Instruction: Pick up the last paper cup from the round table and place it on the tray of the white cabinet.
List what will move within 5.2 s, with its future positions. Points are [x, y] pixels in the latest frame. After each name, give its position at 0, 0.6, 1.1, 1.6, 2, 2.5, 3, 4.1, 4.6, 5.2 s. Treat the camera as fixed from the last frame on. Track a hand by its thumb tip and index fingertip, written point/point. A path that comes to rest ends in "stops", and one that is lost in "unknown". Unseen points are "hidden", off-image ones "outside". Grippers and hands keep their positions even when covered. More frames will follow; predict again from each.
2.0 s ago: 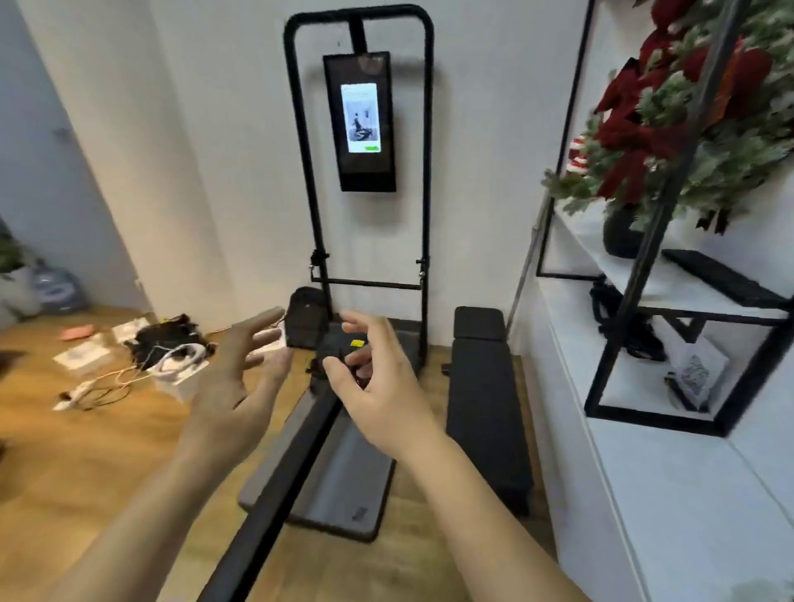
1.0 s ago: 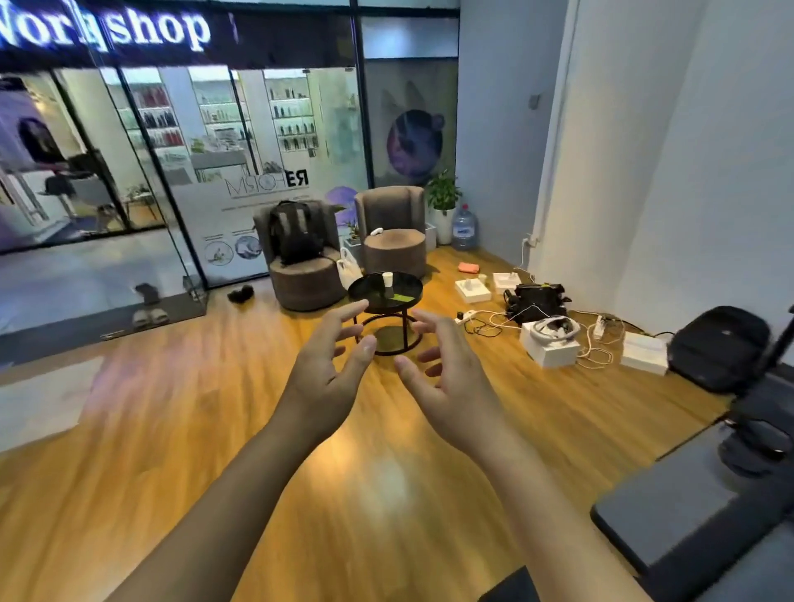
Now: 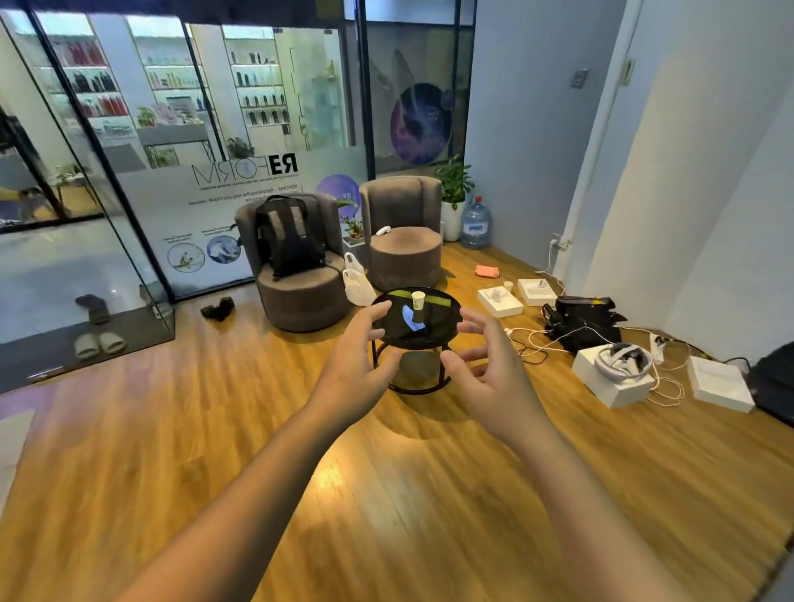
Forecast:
white paper cup with green leaf print: [418, 300] [418, 300] [418, 300] [418, 300] [418, 300] [418, 301] [427, 270] [523, 122] [522, 138] [575, 180]
left hand: [399, 348]/[389, 302] [418, 273]/[411, 249] [418, 272]/[408, 256] [416, 276]/[409, 266] [415, 295]/[409, 288] [417, 304]/[414, 297] [426, 272]/[426, 266] [521, 130]/[524, 108] [517, 152]/[526, 130] [554, 196]/[582, 178]
right hand: [443, 350]/[460, 307] [438, 261]/[449, 243] [435, 255]/[443, 245] [422, 263]/[430, 256] [419, 284]/[427, 278] [415, 302]/[426, 292] [423, 267]/[433, 262] [511, 115]/[531, 109] [508, 129]/[537, 126] [560, 168]/[593, 167]

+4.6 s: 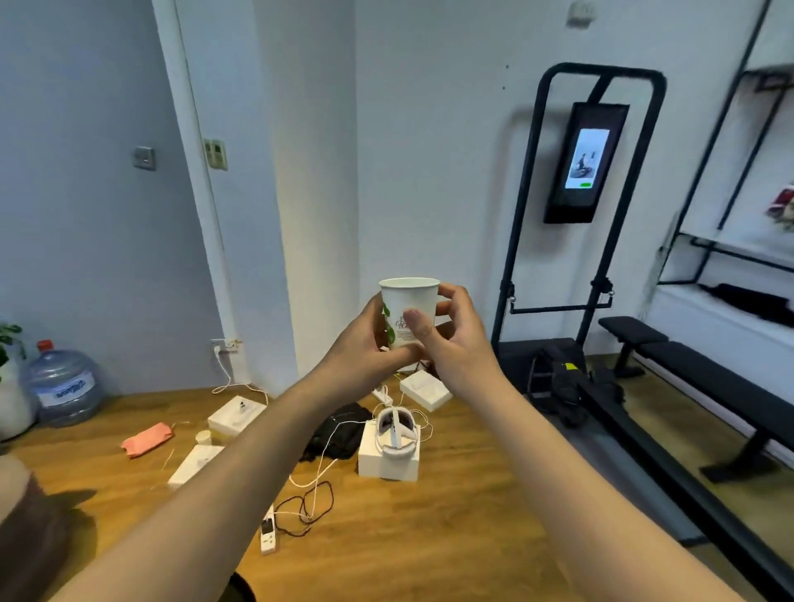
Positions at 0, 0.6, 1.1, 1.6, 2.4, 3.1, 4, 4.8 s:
white paper cup with green leaf print: [409, 310] outside outside hidden outside outside outside outside
left hand: [430, 343]/[412, 295] outside/[792, 400] outside unknown
right hand: [410, 309]/[428, 281] outside outside unknown

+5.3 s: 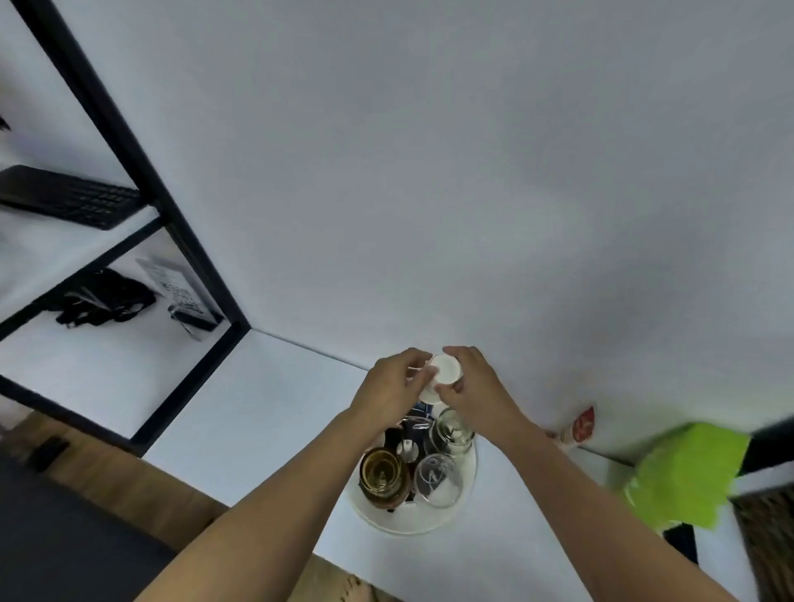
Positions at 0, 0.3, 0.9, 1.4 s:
white paper cup with green leaf print: [442, 375] [425, 391] [421, 400] [420, 402]
left hand: [432, 367]/[434, 361] [418, 384]/[420, 372] [413, 388]/[416, 378] [414, 388]/[418, 384]
right hand: [437, 386]/[442, 352] [422, 399]/[429, 368] [421, 407]/[427, 376] [426, 404]/[421, 380]

